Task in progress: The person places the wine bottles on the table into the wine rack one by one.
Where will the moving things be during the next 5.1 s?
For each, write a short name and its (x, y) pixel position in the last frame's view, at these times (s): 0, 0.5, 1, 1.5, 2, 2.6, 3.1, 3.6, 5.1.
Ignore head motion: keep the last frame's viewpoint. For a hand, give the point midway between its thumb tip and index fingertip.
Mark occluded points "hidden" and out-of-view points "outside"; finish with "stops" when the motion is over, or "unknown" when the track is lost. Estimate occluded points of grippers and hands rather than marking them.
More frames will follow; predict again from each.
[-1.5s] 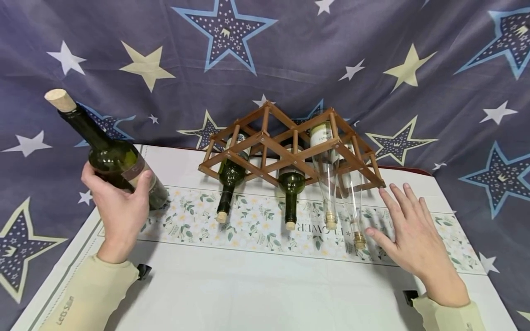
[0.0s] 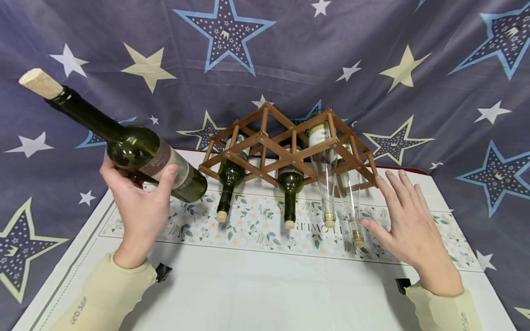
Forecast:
green wine bottle with brown and cream label: (137, 152) (150, 151) (167, 151) (183, 151) (197, 154) (211, 159) (221, 162) (235, 167) (251, 173)
left hand: (144, 154) (159, 155) (174, 155) (190, 156) (202, 159) (215, 162) (225, 164) (236, 167) (254, 172)
right hand: (361, 198) (356, 194) (348, 191) (338, 188) (329, 189) (321, 192) (309, 190) (294, 192) (289, 193)

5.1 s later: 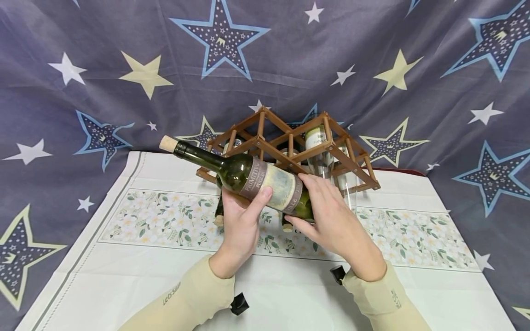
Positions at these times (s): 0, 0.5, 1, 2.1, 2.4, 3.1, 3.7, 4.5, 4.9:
green wine bottle with brown and cream label: (248, 177) (250, 176) (254, 176) (270, 182) (274, 184) (277, 192) (273, 198) (267, 207) (266, 209)
left hand: (251, 176) (254, 176) (250, 180) (212, 178) (201, 174) (211, 179) (231, 192) (238, 204) (241, 209)
right hand: (285, 196) (290, 192) (297, 190) (317, 191) (320, 193) (323, 195) (321, 198) (317, 203) (316, 204)

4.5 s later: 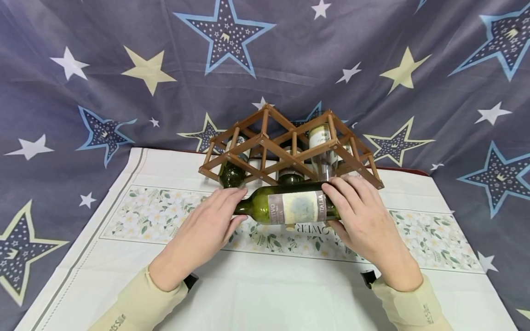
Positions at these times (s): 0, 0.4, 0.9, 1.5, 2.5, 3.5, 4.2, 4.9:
green wine bottle with brown and cream label: (271, 206) (270, 208) (269, 210) (264, 214) (255, 209) (241, 208) (233, 206) (234, 202)
left hand: (241, 202) (244, 208) (242, 212) (237, 220) (221, 224) (209, 236) (204, 241) (206, 239)
right hand: (321, 202) (320, 204) (319, 203) (313, 200) (322, 199) (356, 204) (372, 207) (373, 210)

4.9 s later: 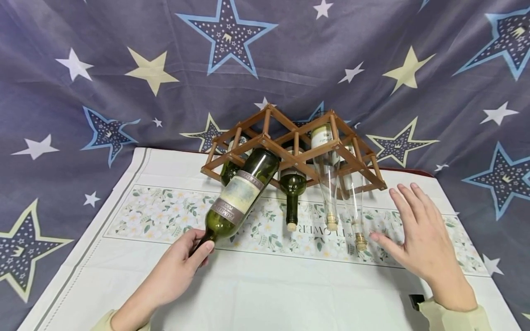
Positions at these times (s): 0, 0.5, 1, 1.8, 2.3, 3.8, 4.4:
green wine bottle with brown and cream label: (235, 202) (236, 202) (239, 201) (244, 199) (248, 194) (255, 184) (259, 175)
left hand: (208, 239) (210, 239) (214, 240) (224, 239) (228, 234) (235, 224) (243, 212)

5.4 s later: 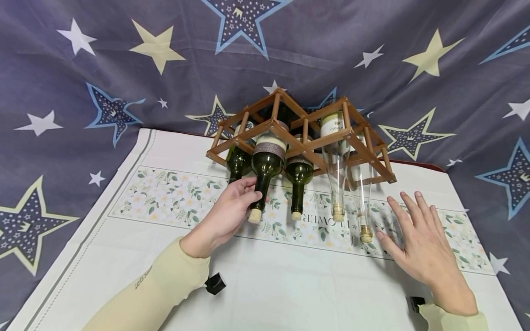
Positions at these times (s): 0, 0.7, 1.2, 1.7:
left hand: (255, 186) (257, 177) (259, 172) (258, 170)

